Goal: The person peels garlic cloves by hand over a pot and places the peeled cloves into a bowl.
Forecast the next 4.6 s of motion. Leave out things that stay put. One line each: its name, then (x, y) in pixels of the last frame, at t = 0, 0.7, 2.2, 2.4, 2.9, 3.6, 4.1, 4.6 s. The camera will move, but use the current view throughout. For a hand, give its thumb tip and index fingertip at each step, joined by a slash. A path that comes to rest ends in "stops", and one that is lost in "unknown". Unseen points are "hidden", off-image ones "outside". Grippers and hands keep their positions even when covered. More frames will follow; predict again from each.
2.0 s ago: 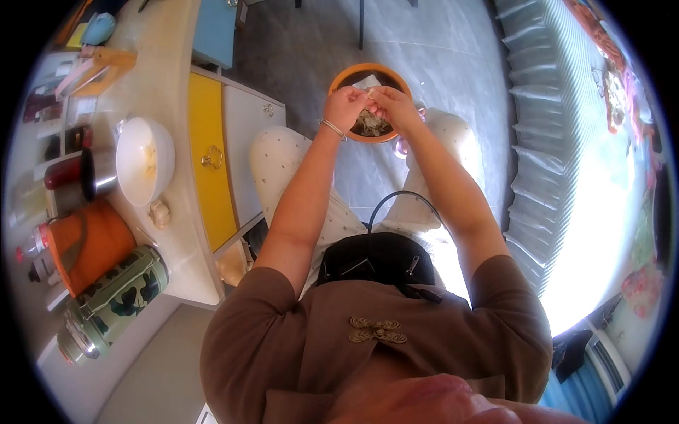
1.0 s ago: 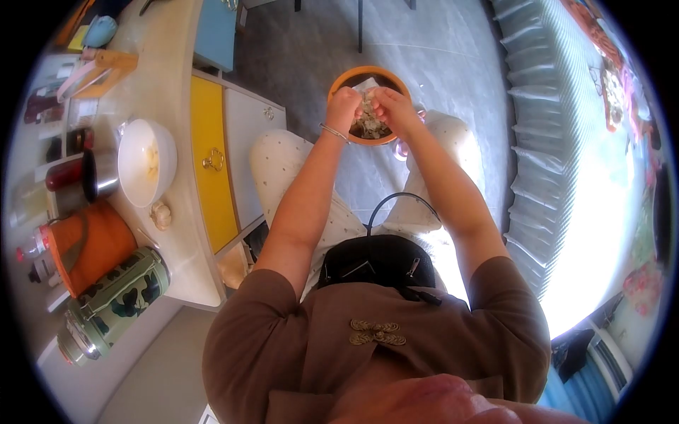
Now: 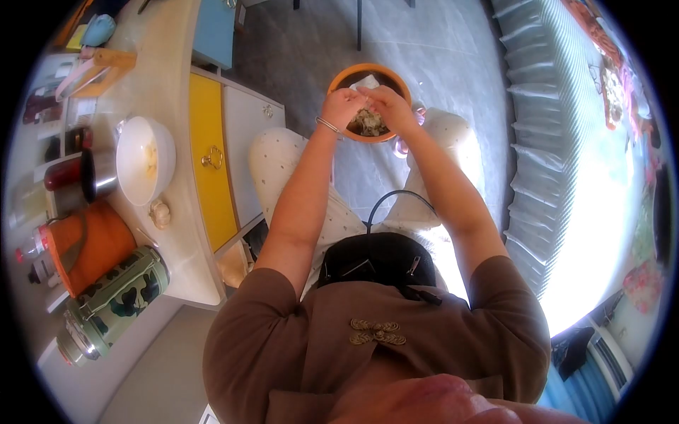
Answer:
single garlic clove: (366, 96) (366, 97) (383, 90) (379, 91) (371, 93) (368, 98) (376, 90) (379, 91)
right hand: (372, 101)/(360, 89) (368, 104)/(359, 90) (388, 85)/(382, 77) (387, 85)/(379, 78) (374, 96)/(370, 87) (370, 105)/(364, 95) (382, 89)/(371, 85) (381, 89)/(377, 86)

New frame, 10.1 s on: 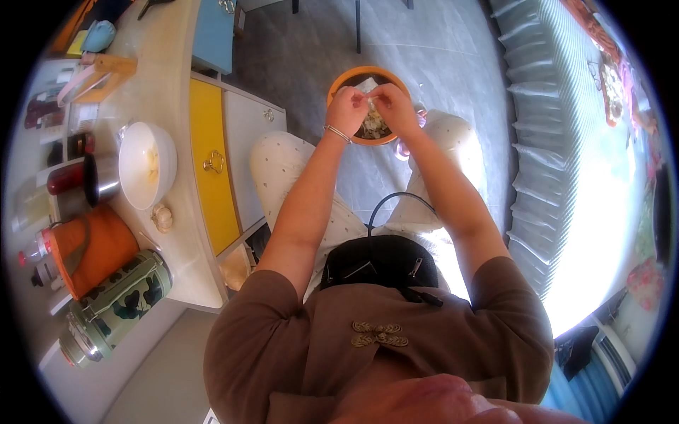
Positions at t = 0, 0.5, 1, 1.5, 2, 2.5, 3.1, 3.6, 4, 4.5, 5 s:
left hand: (366, 99)/(362, 97) (363, 101)/(359, 100) (360, 97)/(355, 98) (372, 97)/(370, 103) (358, 90)/(360, 107) (368, 93)/(372, 106) (361, 91)/(366, 105) (361, 92)/(365, 108) (354, 90)/(360, 103) (366, 92)/(368, 104) (363, 88)/(371, 103)
right hand: (375, 100)/(373, 96) (375, 98)/(371, 93) (387, 88)/(375, 84) (379, 92)/(375, 100) (378, 92)/(375, 98) (381, 91)/(378, 105) (377, 94)/(373, 95) (379, 92)/(376, 106) (372, 97)/(371, 95) stops

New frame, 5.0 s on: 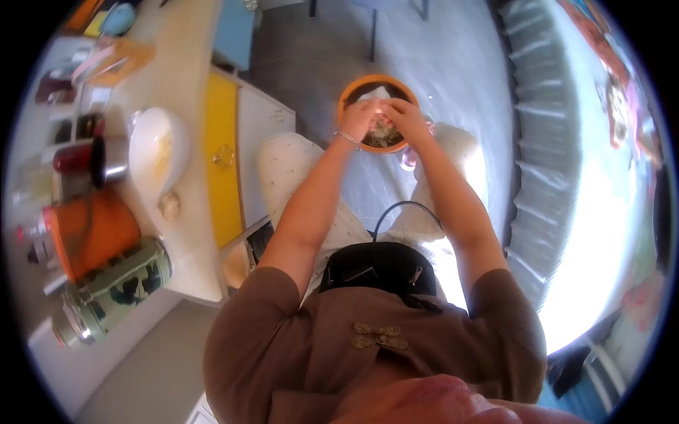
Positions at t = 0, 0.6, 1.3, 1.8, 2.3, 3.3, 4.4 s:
single garlic clove: (378, 107) (221, 93) hidden hidden hidden hidden hidden
garlic bulb: (170, 205) (170, 205) (170, 205) (244, 148) (336, 98) (379, 108) (380, 109)
left hand: (377, 96)/(383, 111) (372, 107)/(368, 103) (369, 106)/(368, 100) (362, 121)/(364, 117) (363, 104)/(370, 107) (376, 102)/(378, 103) (374, 103)/(378, 104)
right hand: (383, 107)/(378, 106) (226, 95)/(223, 89) (138, 215)/(127, 213) (177, 226)/(159, 223) (336, 100)/(324, 85) (387, 98)/(381, 100) (396, 98)/(386, 100)

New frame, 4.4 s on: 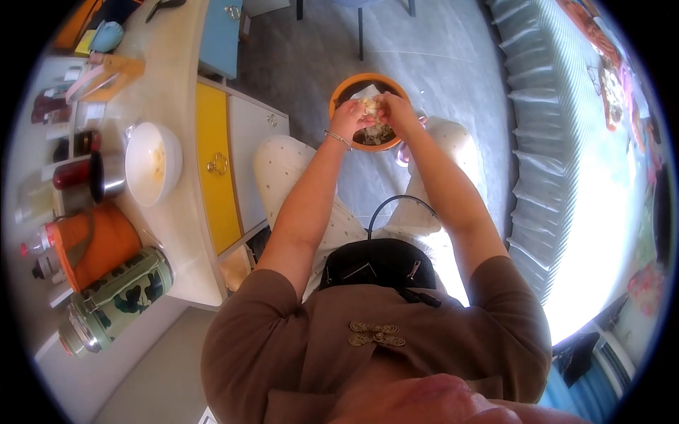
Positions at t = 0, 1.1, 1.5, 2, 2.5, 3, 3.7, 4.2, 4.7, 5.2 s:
right hand: (384, 94)/(374, 98) (373, 104)/(374, 107) (376, 98)/(376, 108) (385, 91)/(376, 98) (363, 106)/(370, 107) (369, 107)/(371, 107) (374, 103)/(367, 104) (369, 105)/(367, 108) stops

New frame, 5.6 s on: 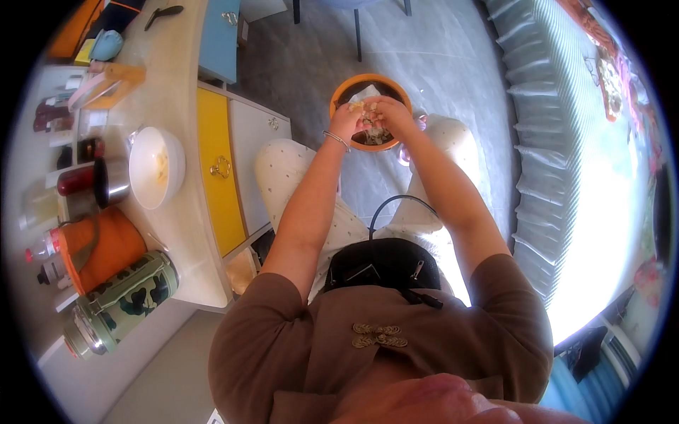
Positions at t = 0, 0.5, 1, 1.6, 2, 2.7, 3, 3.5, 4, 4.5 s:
left hand: (362, 107)/(363, 109) (365, 109)/(364, 117) (364, 113)/(365, 118) (367, 113)/(368, 116) (366, 112)/(367, 115) (371, 118)/(374, 122) (370, 116)/(375, 120) (372, 120)/(377, 122) (370, 116)/(373, 118) (369, 118)/(370, 121)

